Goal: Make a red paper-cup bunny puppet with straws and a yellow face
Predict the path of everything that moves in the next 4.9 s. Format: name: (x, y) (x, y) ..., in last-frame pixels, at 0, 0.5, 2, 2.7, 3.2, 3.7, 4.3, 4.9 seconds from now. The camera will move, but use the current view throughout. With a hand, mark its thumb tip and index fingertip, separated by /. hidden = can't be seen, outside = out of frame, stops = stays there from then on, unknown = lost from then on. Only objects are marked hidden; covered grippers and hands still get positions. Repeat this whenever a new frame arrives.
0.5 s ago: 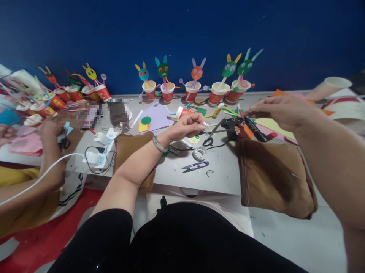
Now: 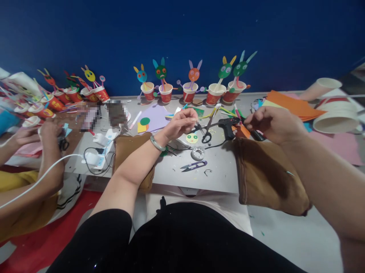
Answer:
black-handled scissors: (206, 132) (206, 132) (206, 132) (206, 132) (206, 132) (202, 132) (227, 145) (226, 149)
left hand: (202, 116)/(193, 120) (203, 117)/(193, 119) (200, 113)/(188, 116) (201, 109)/(188, 116) (200, 107)/(187, 115) (201, 115)/(192, 120) (201, 110)/(189, 116) (197, 122)/(198, 122)
right hand: (252, 118)/(261, 119) (234, 120)/(247, 125) unknown

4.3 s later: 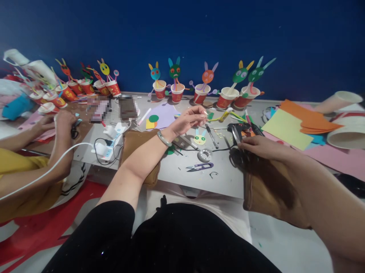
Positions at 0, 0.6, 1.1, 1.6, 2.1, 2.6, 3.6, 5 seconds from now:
thin clear string: (214, 122) (216, 120) hidden hidden hidden hidden (205, 124) (217, 126)
left hand: (215, 111)/(201, 116) (210, 123)/(209, 123) (205, 123)/(209, 125) (207, 131)/(207, 132) (207, 133)/(208, 134) (207, 132)/(206, 134) (207, 122)/(197, 125) (180, 98)/(179, 105)
right hand: (230, 144)/(244, 150) (218, 121)/(220, 124) (204, 106)/(197, 118) (204, 125)/(200, 124) (204, 129)/(206, 132) (203, 127)/(209, 132) (203, 121)/(210, 126) (207, 114)/(214, 121)

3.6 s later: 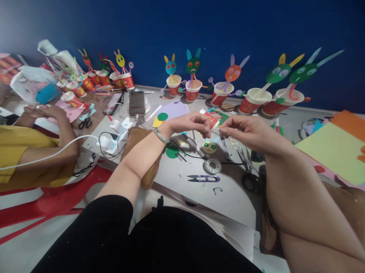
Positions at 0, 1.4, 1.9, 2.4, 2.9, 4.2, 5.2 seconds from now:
red paper cup with straws: (210, 120) (210, 120) (210, 120) (210, 120) (211, 122) (222, 144) (236, 158)
thin clear string: (216, 132) (231, 136) (231, 136) (230, 137) hidden hidden hidden
left hand: (217, 131)/(206, 132) (193, 98)/(191, 105) (193, 95)/(194, 99) (186, 116)/(189, 116) (195, 120)/(189, 124) (222, 126)/(213, 127) unknown
right hand: (214, 129)/(222, 135) (220, 121)/(229, 129) (220, 123)/(229, 128) (218, 126)/(226, 130) (210, 131)/(218, 134) (251, 102)/(252, 109) (225, 116)/(223, 115)

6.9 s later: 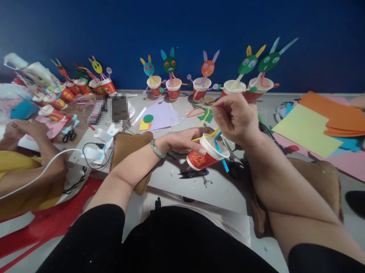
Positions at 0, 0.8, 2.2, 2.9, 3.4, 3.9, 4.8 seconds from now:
red paper cup with straws: (204, 153) (209, 159) (204, 149) stops
left hand: (211, 152)/(216, 140) (207, 140)/(210, 141) (216, 133)/(209, 136) (216, 130)/(211, 134) (214, 135)/(209, 136) (215, 136)/(209, 139) (217, 132)/(207, 137)
right hand: (211, 109)/(207, 107) (209, 113)/(206, 111) (231, 89)/(232, 95) (201, 114)/(206, 118) (202, 120)/(204, 124) unknown

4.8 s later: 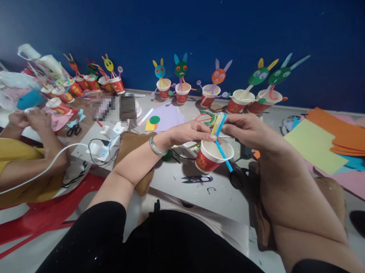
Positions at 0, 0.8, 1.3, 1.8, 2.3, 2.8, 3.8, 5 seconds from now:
red paper cup with straws: (212, 155) (211, 155) (212, 153) (210, 149) (208, 146) (208, 146) (209, 147) (213, 148)
left hand: (227, 140)/(215, 144) (226, 138)/(213, 141) (224, 138)/(220, 131) (224, 134)/(205, 130) (224, 128)/(206, 126) (222, 129)/(204, 126) (225, 130)/(204, 127) (220, 123)/(206, 127)
right hand: (211, 129)/(216, 133) (214, 130)/(217, 134) (213, 125)/(211, 131) (211, 124)/(215, 130) (209, 118)/(219, 126) (211, 119)/(221, 130) (209, 117)/(220, 132) (207, 116)/(220, 132)

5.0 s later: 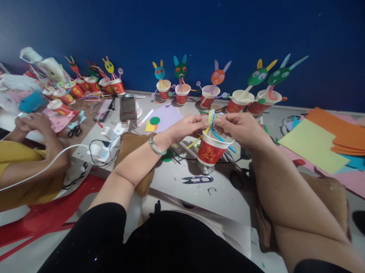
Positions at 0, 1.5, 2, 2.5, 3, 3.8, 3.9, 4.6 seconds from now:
red paper cup with straws: (213, 149) (210, 147) (212, 146) (213, 146) (211, 144) (210, 139) (210, 139) (207, 141)
left hand: (220, 123)/(206, 127) (214, 124)/(204, 129) (224, 124)/(205, 127) (217, 122)/(208, 128) (218, 122)/(206, 127) (209, 113)/(202, 114) (212, 115)/(204, 117) (216, 127)/(207, 123)
right hand: (207, 116)/(219, 132) (205, 121)/(217, 132) (205, 126)/(218, 127) (204, 126)/(216, 125) (200, 126)/(214, 126) (204, 120)/(217, 123) (204, 120)/(217, 123) (202, 124)/(214, 123)

